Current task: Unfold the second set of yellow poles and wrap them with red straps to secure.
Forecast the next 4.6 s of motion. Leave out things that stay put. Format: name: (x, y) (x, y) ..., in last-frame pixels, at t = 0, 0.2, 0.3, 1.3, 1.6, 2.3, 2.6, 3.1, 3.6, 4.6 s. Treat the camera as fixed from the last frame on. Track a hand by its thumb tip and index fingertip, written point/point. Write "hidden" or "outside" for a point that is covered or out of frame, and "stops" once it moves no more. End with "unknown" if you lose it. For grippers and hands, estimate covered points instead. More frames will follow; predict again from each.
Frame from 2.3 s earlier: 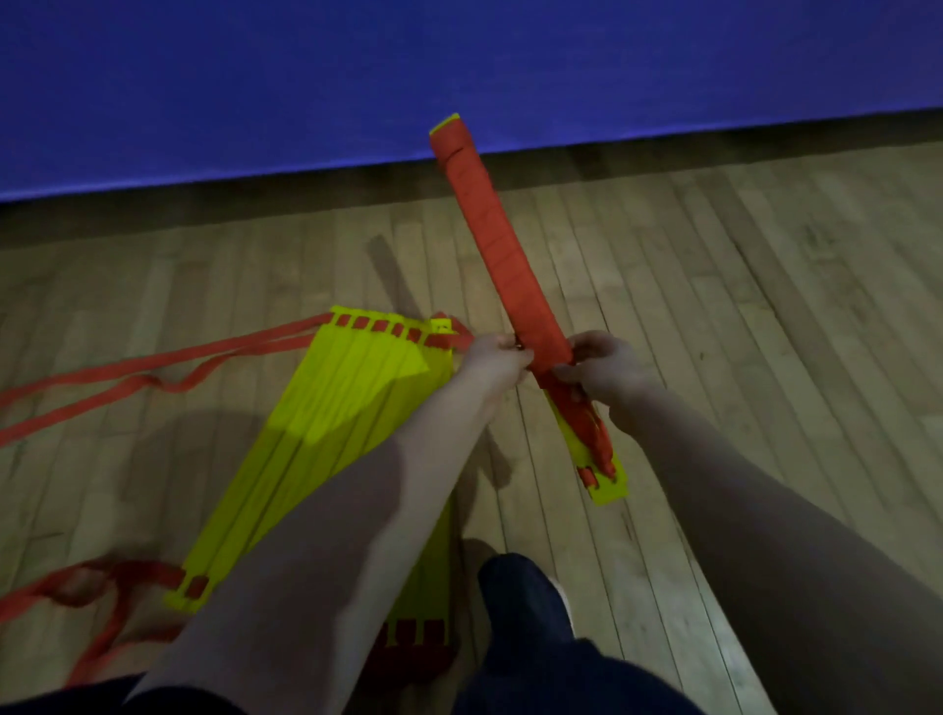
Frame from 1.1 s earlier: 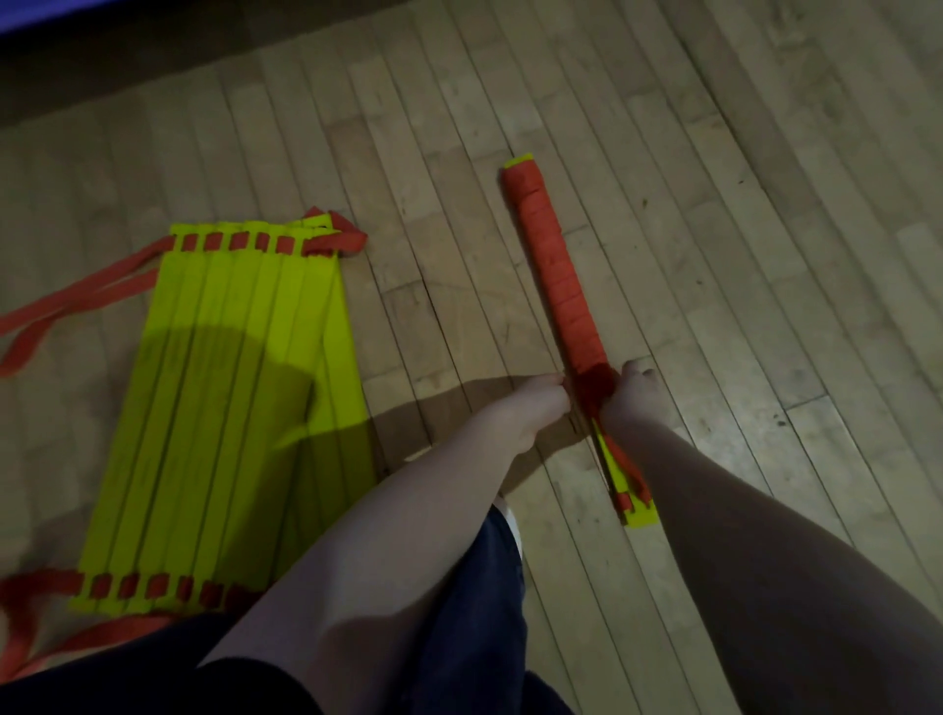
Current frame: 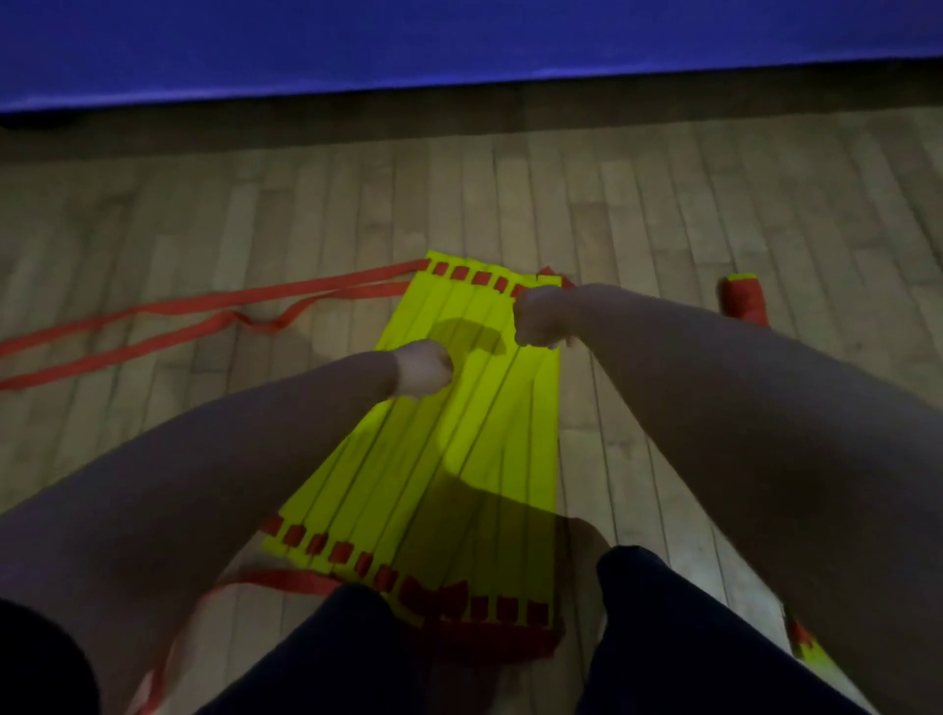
yellow slat ladder with red straps: (417, 427) (417, 427) (417, 427) (472, 414) (480, 412) (487, 424) (490, 425) (492, 425) (498, 424) (511, 422)
left hand: (438, 377)/(446, 387) (453, 426)/(444, 432) (464, 449)/(455, 444) (508, 438)/(511, 434) (525, 439)/(538, 439) (509, 374)/(471, 381) (518, 387)/(475, 378) (503, 393)/(463, 372) (498, 379)/(489, 387) (504, 384)/(483, 371)
right hand: (520, 333)/(528, 334) (508, 390)/(515, 396) (508, 411)/(514, 418) (540, 384)/(529, 387) (517, 391)/(529, 394) (525, 396)/(506, 392) (515, 390)/(493, 378) (512, 376)/(508, 377) (471, 349)/(496, 373) (510, 392)/(504, 388)

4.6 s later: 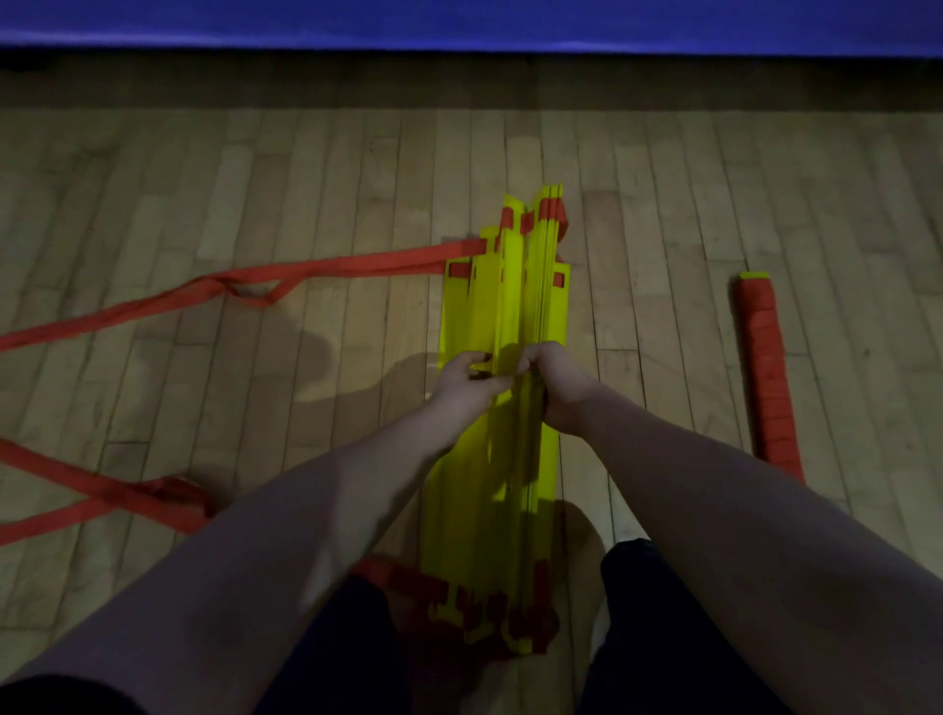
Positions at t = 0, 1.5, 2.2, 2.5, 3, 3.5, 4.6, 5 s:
yellow slat ladder with red straps: (516, 413) (534, 414) (534, 419) (542, 420) (567, 389) (575, 359) (517, 298) (575, 256)
left hand: (509, 373)/(486, 358) (495, 376)/(490, 375) (450, 243)/(441, 255) (462, 225)/(462, 233) (518, 381)/(506, 386) (499, 581)/(481, 573) (457, 162)/(406, 92) (514, 551)/(519, 480)
right hand: (518, 382)/(513, 376) (512, 401)/(501, 397) (477, 394)/(503, 390) (490, 379)/(530, 377) (530, 360)/(543, 361) (555, 312)/(559, 319) (468, 296)/(486, 300) (512, 203)/(526, 220)

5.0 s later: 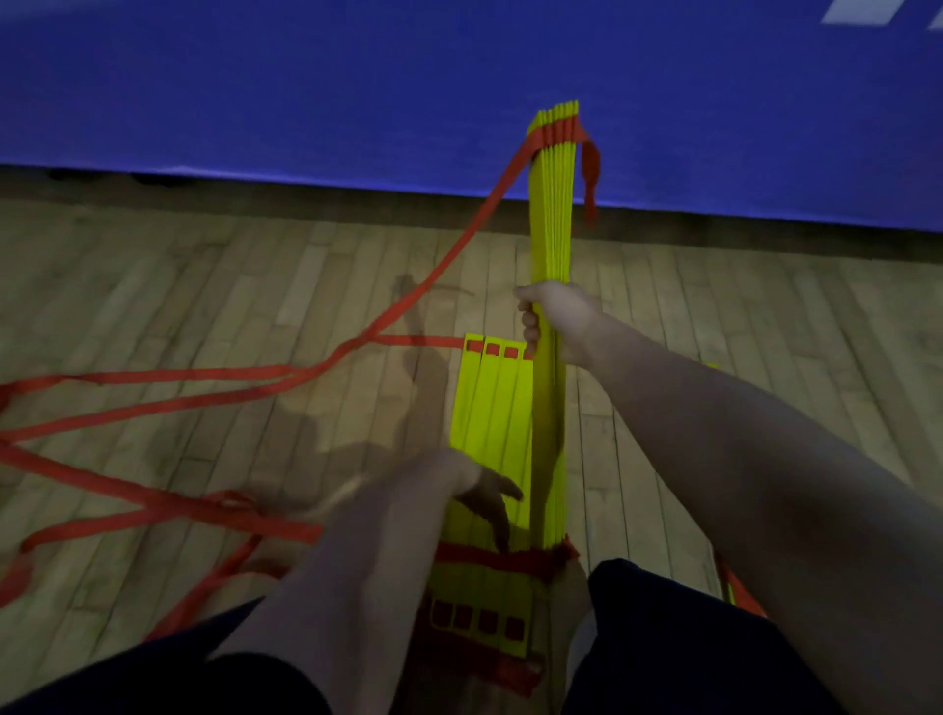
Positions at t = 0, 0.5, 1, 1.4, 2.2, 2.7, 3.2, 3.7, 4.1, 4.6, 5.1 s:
yellow slat ladder with red straps: (551, 332) (578, 320) (525, 359) (518, 360) (484, 374) (480, 412) (565, 387) (583, 383) (599, 390) (594, 394) (599, 410)
left hand: (504, 536)/(511, 495) (473, 499)/(473, 483) (448, 329)/(459, 312) (425, 256)/(433, 357) (421, 230)/(477, 242) (509, 222)/(497, 261) (528, 321)/(507, 341) (444, 152)/(478, 278) (501, 160)/(523, 319) (490, 231)/(470, 344) (532, 277)/(509, 304)
right hand: (514, 299)/(522, 309) (531, 293)/(548, 300) (451, 332)/(462, 352) (472, 372)/(479, 359) (418, 398)/(432, 369) (422, 387)/(459, 342) (507, 320)/(509, 294) (487, 297)/(524, 322) (493, 268)/(525, 320) (486, 347)/(519, 332) (482, 359)/(512, 343)

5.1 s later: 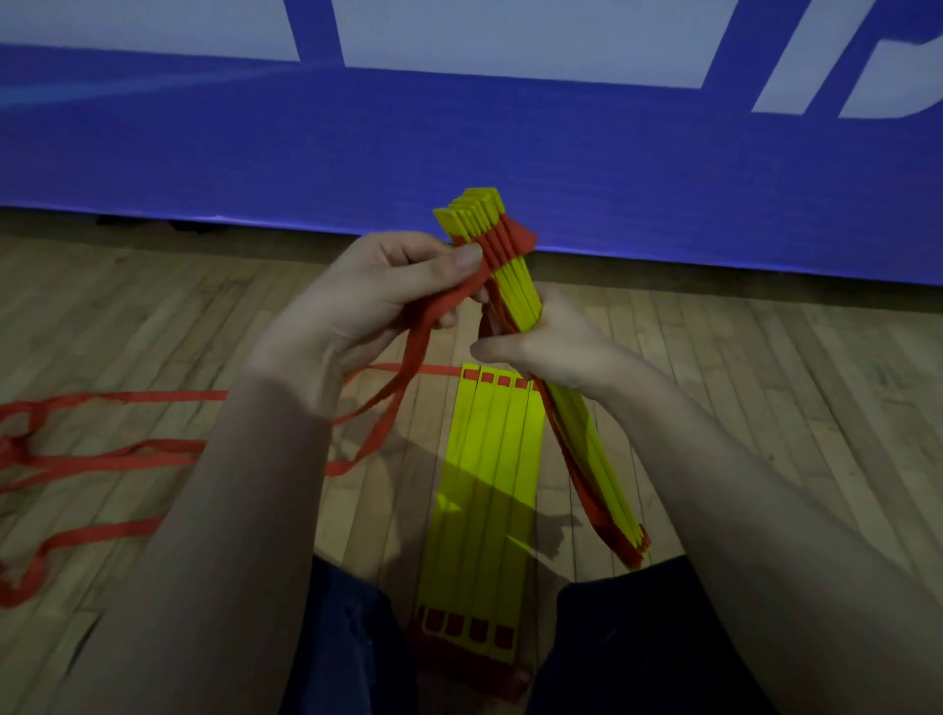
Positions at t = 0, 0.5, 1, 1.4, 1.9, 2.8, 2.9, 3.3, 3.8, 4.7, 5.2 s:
yellow slat ladder with red straps: (554, 376) (560, 383) (550, 374) (544, 374) (533, 376) (532, 371) (532, 373) (527, 374) (527, 387) (470, 383) (493, 369)
left hand: (500, 270)/(485, 289) (468, 259)/(478, 262) (490, 264)/(498, 242) (468, 247)/(481, 232) (466, 228)/(448, 182) (457, 225)/(475, 176) (453, 227)/(487, 177) (448, 244)/(498, 148) (488, 220)/(479, 165) (473, 205)/(460, 225) (472, 177)/(450, 224)
right hand: (471, 350)/(493, 333) (493, 348)/(512, 332) (497, 355)/(500, 333) (498, 354)/(496, 317) (495, 359)/(488, 327) (506, 347)/(484, 320) (502, 348)/(484, 324) (499, 351)/(476, 325) (532, 368)/(466, 344) (482, 281)/(492, 249) (448, 303)/(462, 269)

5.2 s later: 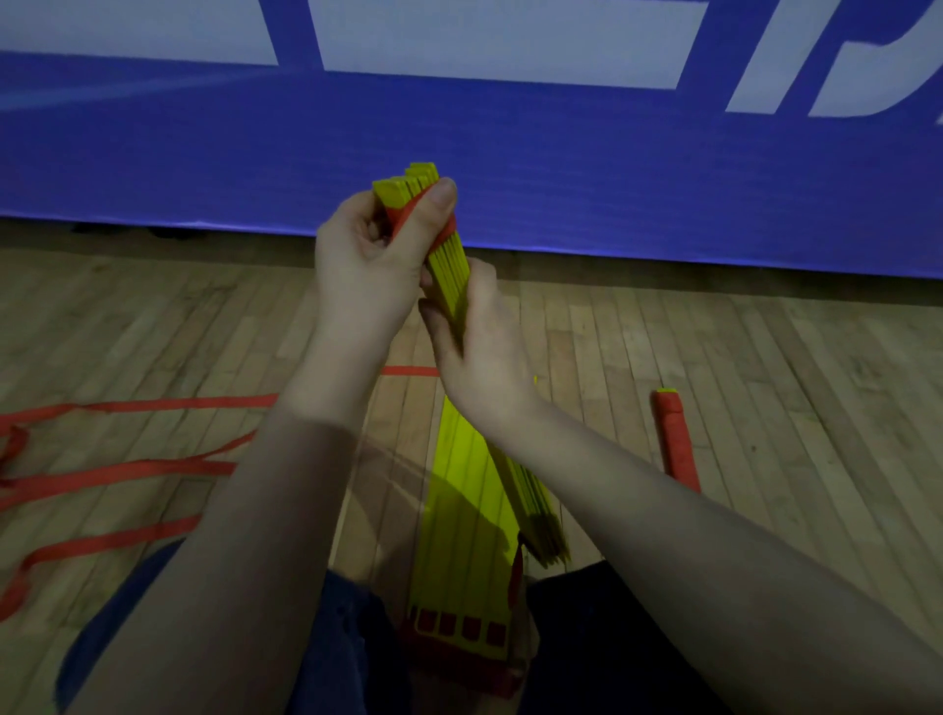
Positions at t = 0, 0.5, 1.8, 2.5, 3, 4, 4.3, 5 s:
yellow slat ladder with red straps: (474, 369) (509, 348) (646, 345) (794, 367) (768, 335) (775, 396) (788, 407) (726, 357)
left hand: (447, 181)/(428, 226) (414, 230)/(400, 174) (703, 245)/(681, 206) (879, 248)/(879, 175) (827, 217)/(759, 204) (742, 238)/(696, 227) (828, 237)/(788, 213) (863, 177)/(783, 183)
right hand: (428, 304)/(442, 271) (461, 297)/(459, 254) (660, 326)/(617, 256) (753, 306)/(807, 246) (711, 285)/(747, 231) (763, 369)/(727, 330) (794, 371)/(736, 374) (764, 327)/(733, 270)

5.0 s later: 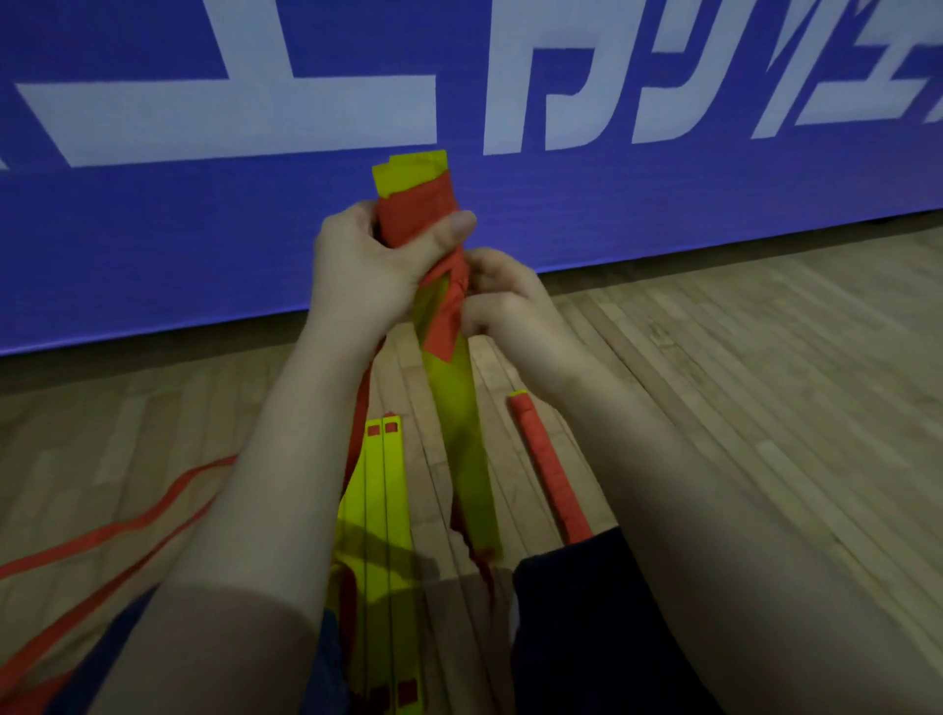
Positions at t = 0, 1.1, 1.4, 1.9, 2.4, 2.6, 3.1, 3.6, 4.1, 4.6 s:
yellow slat ladder with red straps: (449, 361) (501, 351) (501, 350) (498, 351) (500, 374) (501, 377) (536, 320) (553, 313) (577, 315) (578, 331)
left hand: (475, 207)/(439, 219) (449, 314)/(446, 315) (440, 306)/(429, 305) (434, 250)/(435, 270) (489, 258)/(483, 263) (503, 263)/(488, 277) (598, 232)/(546, 239) (552, 284)/(536, 233) (532, 298)/(545, 301) (500, 228)/(501, 228)
right hand: (468, 330)/(437, 290) (469, 322)/(485, 260) (466, 318)/(484, 252) (445, 328)/(473, 270) (478, 381)/(468, 335) (495, 384)/(451, 345) (488, 324)/(535, 271) (518, 301)/(549, 271) (528, 295)/(566, 269) (545, 306)/(572, 278)

